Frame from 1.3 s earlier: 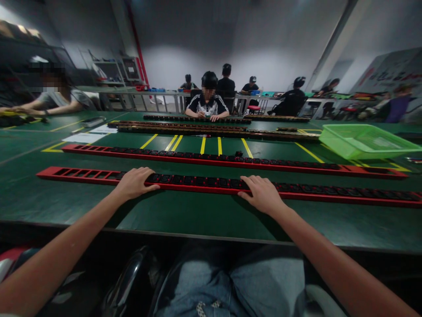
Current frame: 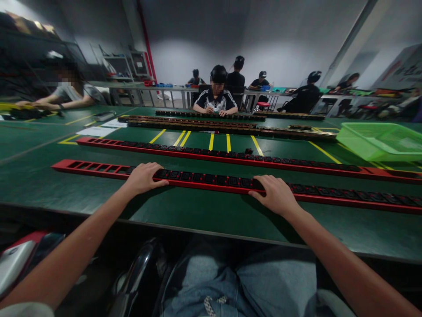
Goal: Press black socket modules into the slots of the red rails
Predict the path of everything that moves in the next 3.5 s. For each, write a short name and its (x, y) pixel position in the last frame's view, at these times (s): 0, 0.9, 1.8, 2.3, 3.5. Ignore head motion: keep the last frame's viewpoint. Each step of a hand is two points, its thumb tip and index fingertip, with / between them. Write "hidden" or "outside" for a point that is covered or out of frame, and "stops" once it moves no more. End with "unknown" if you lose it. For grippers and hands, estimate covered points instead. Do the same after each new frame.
long red rail with black socket modules: (219, 182) (219, 182) (221, 184) (221, 184) (222, 172)
left hand: (168, 181)/(163, 171) (166, 180)/(159, 171) (173, 159)/(172, 148) (174, 155)/(178, 149) (173, 172)/(174, 161)
right hand: (250, 190)/(254, 178) (250, 190)/(254, 179) (269, 165)/(270, 153) (272, 167)/(270, 160) (290, 188)/(286, 177)

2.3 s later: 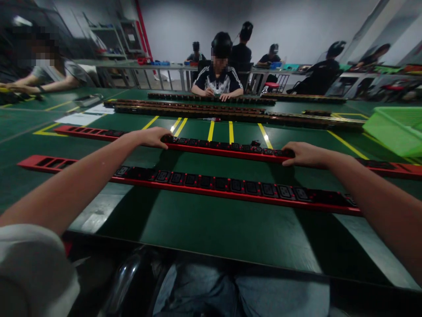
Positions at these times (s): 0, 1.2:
long red rail with black socket modules: (221, 187) (222, 171)
left hand: (167, 149)/(171, 141) (163, 171)/(165, 157)
right hand: (282, 163)/(279, 154) (305, 193)/(300, 177)

